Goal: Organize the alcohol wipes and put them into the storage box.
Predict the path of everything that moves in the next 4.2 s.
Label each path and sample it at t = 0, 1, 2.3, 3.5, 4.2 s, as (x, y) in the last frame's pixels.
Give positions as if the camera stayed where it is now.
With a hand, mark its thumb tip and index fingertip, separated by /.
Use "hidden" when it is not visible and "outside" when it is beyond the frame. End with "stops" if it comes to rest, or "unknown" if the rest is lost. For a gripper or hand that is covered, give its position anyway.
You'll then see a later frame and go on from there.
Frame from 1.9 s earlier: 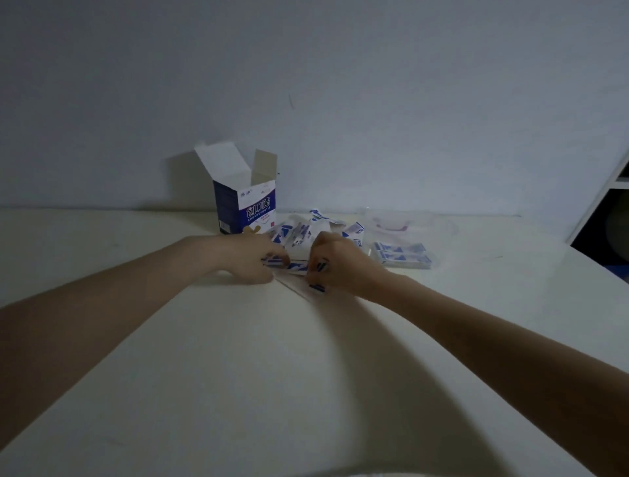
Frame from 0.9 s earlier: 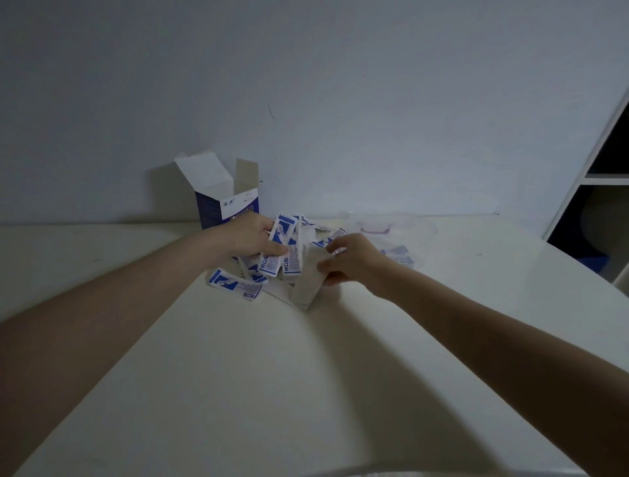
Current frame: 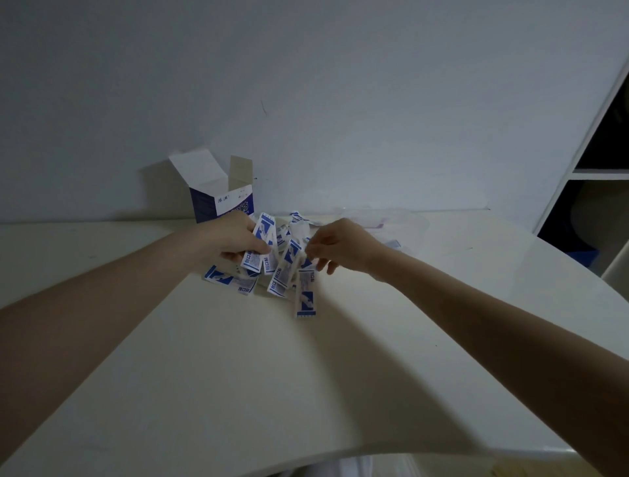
stack of blue-and-white wipe packets: (260, 244) (258, 266) (257, 221) (292, 263) (274, 255)
left hand: (269, 248)/(255, 243) (276, 264)/(267, 264) (265, 222)/(259, 228) (268, 260)/(282, 252) (270, 268)/(276, 263)
right hand: (313, 252)/(308, 253) (296, 232)/(298, 234) (319, 211)/(321, 228) (323, 259)/(314, 248) (286, 254)/(287, 258)

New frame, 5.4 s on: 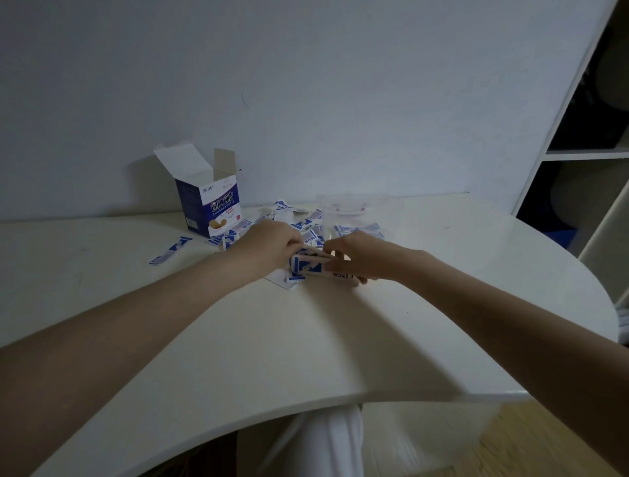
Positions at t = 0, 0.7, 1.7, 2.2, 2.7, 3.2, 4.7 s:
stack of blue-and-white wipe packets: (317, 265) (304, 250) (323, 245) (358, 201) (359, 227) (360, 229) (366, 227)
left hand: (300, 238)/(298, 247) (280, 239)/(279, 240) (300, 245)/(305, 248) (337, 200)/(338, 196) (340, 220)/(331, 214) (354, 217)/(341, 223) (266, 260)/(261, 234)
right hand: (327, 261)/(330, 262) (330, 256)/(329, 250) (347, 238)/(340, 247) (377, 199)/(374, 197) (376, 220)/(378, 216) (375, 210)/(381, 216) (303, 251)/(305, 249)

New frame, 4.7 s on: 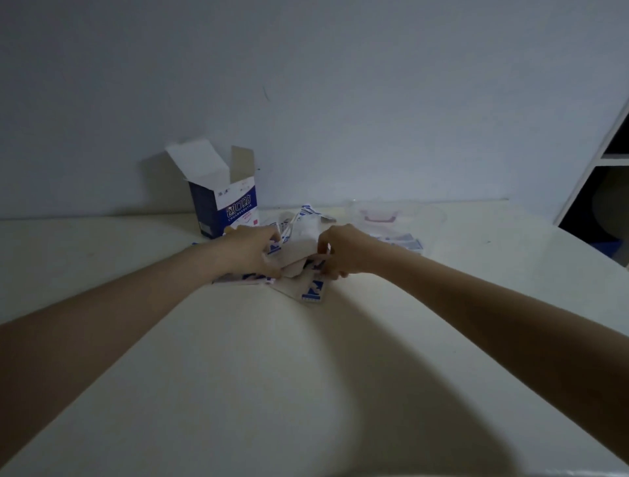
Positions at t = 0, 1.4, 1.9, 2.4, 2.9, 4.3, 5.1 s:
stack of blue-and-white wipe packets: hidden (326, 253) (303, 253) (307, 248) (327, 260) (341, 275) (344, 233)
left hand: (286, 276)/(281, 244) (244, 247)/(270, 234) (270, 260)/(275, 254) (288, 240)/(291, 233) (297, 269)/(289, 270) (320, 278)/(308, 281) (317, 234)/(325, 231)
right hand: (328, 266)/(329, 263) (334, 254)/(326, 242) (306, 255)/(314, 263) (309, 239)/(308, 231) (335, 252)/(334, 256) (355, 273)/(357, 272) (371, 229)/(359, 234)

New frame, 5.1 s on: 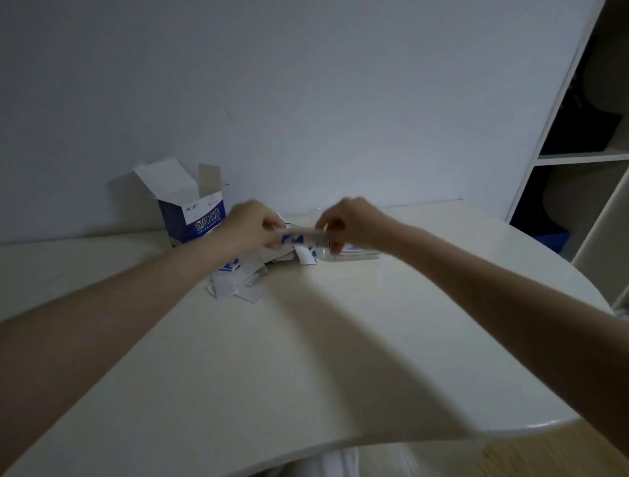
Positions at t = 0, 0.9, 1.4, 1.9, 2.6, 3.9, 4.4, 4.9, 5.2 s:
stack of blue-and-white wipe packets: (303, 237) (358, 238) (358, 242) stops
stack of blue-and-white wipe packets: hidden hidden hidden hidden hidden (289, 290) (282, 265) (289, 255) (293, 264)
left hand: (280, 240)/(288, 236) (340, 232)/(330, 235) (349, 241)/(338, 242) (299, 183)/(294, 190) (240, 281)/(240, 273) (243, 256)/(246, 242) (237, 243)/(234, 240) (267, 290)/(275, 278) (266, 265)/(263, 272)
right hand: (328, 232)/(319, 238) (372, 240)/(376, 231) (367, 227)/(369, 232) (324, 184)/(326, 190) (274, 266)/(273, 266) (292, 278)/(284, 274) (276, 268)/(285, 275) (297, 243)/(294, 244) (303, 257)/(289, 244)

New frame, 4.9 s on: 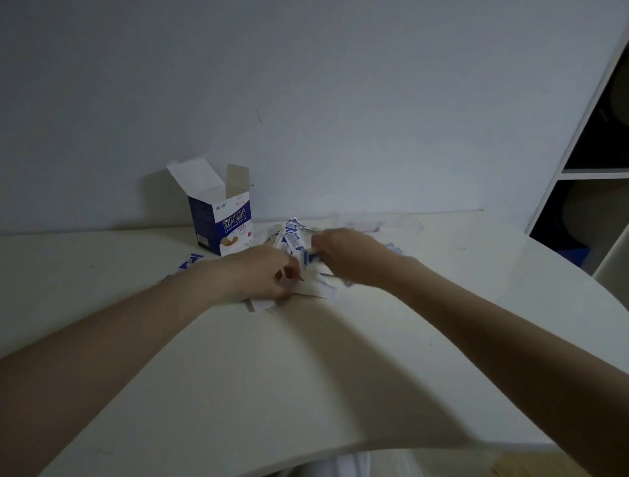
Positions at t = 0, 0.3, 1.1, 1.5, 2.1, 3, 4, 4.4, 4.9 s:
stack of blue-and-white wipe packets: (314, 258) (318, 267) (293, 287) (291, 279) (282, 260) (311, 234) (292, 284) (313, 257) (309, 260)
left hand: (292, 291)/(299, 279) (292, 266)/(288, 272) (276, 277)/(263, 251) (243, 260)/(238, 245) (263, 257)/(266, 257) (272, 246)/(282, 245) (253, 299)/(277, 278) (251, 266)/(241, 262) (282, 264)/(273, 260)
right hand: (324, 246)/(320, 247) (328, 260)/(315, 246) (300, 282)/(297, 283) (295, 277)/(306, 285) (279, 246)/(273, 244) (306, 228)/(302, 226) (302, 284)/(292, 268) (311, 252)/(332, 256) (301, 252)/(292, 251)

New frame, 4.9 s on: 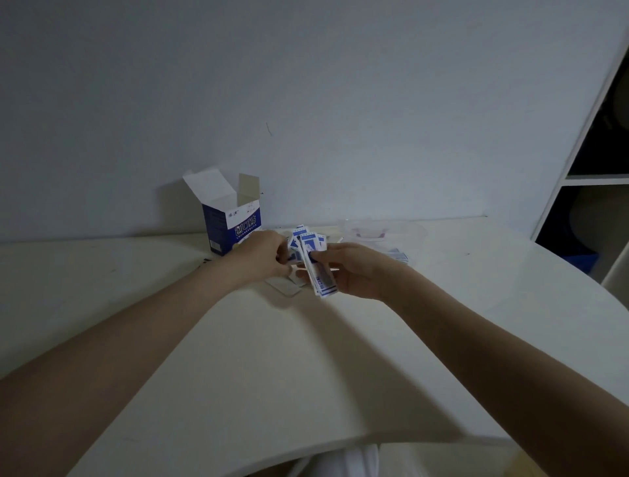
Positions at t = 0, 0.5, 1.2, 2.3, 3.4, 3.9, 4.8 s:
stack of blue-and-white wipe packets: (316, 264) (310, 257) (313, 232) (289, 275) (342, 294) (334, 289) (329, 281)
left hand: (291, 268)/(283, 264) (289, 251)/(281, 233) (274, 249)/(279, 248) (290, 258)/(300, 264) (328, 300)/(327, 293) (302, 288)/(301, 291) (301, 277)/(311, 264)
right hand: (309, 256)/(301, 255) (305, 252)/(298, 247) (307, 226)/(309, 214) (300, 260)/(283, 253) (354, 292)/(370, 298) (365, 287)/(358, 294) (356, 288)/(355, 296)

